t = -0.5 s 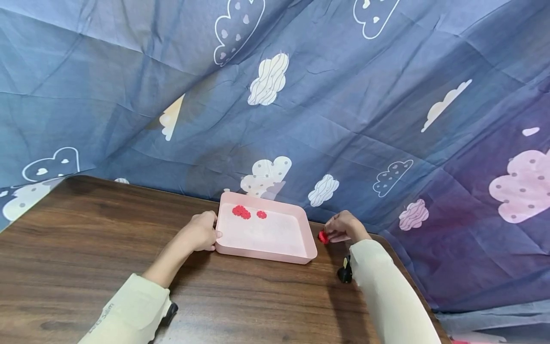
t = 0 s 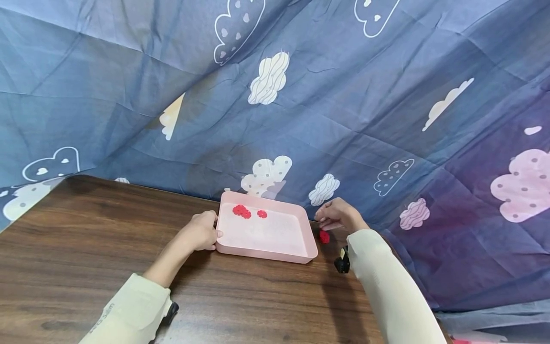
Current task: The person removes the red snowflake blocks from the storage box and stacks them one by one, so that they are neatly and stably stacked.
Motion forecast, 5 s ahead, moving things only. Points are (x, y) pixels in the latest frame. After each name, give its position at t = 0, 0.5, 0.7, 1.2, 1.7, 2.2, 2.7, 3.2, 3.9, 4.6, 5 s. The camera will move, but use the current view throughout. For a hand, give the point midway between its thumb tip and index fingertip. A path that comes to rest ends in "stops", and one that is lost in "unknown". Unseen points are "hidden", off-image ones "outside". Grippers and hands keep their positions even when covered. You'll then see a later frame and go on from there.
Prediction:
red snowflake block: (262, 214) (262, 214) (262, 214) (262, 214) (262, 225) (265, 225) (273, 224) (286, 222) (313, 220) (326, 233) (324, 235)
right hand: (324, 218) (305, 211) (293, 212) (274, 218) (273, 226) (276, 225) (283, 223) (296, 221) (324, 221) (338, 232) (337, 234)

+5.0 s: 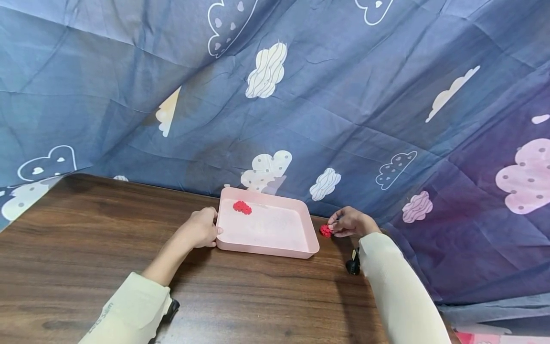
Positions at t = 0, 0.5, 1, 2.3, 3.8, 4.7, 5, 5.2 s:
red snowflake block: (247, 210) (247, 210) (247, 210) (247, 210) (247, 210) (254, 211) (259, 210) (265, 211)
right hand: (339, 228) (336, 226) (328, 229) (315, 207) (258, 212) (265, 210) (271, 209) (276, 209)

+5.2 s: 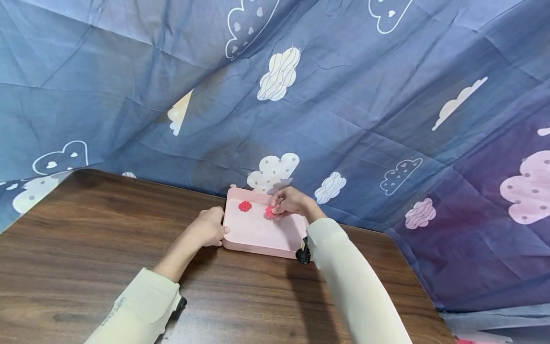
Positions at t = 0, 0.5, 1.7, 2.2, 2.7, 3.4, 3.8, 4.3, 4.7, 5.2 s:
red snowflake block: (271, 212) (288, 211) (332, 228) (330, 232) stops
right hand: (281, 211) (298, 211) (345, 229) (343, 233) (344, 228) (319, 206) (301, 200) (277, 198) (260, 204) (252, 207)

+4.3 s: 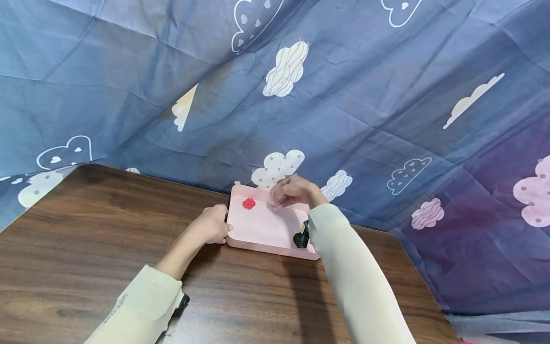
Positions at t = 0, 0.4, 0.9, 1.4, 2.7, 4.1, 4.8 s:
red snowflake block: (249, 204) (249, 204) (245, 205) (245, 206) (278, 204) (335, 228) (334, 232)
right hand: (281, 196) (264, 202) (256, 205) (257, 207) (292, 204) (348, 228) (349, 231)

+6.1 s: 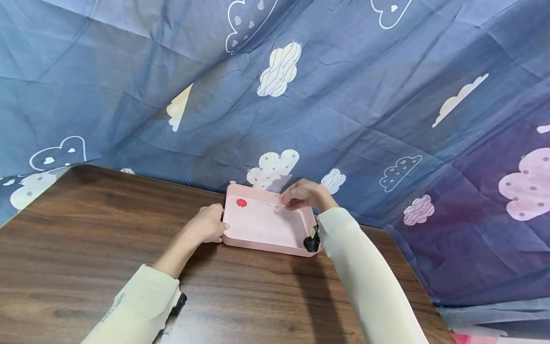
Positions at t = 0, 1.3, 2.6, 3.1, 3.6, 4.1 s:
red snowflake block: (242, 203) (240, 208) (275, 203) (298, 206) (323, 216) (330, 224)
right hand: (290, 201) (252, 209) (287, 203) (310, 205) (336, 216) (344, 226)

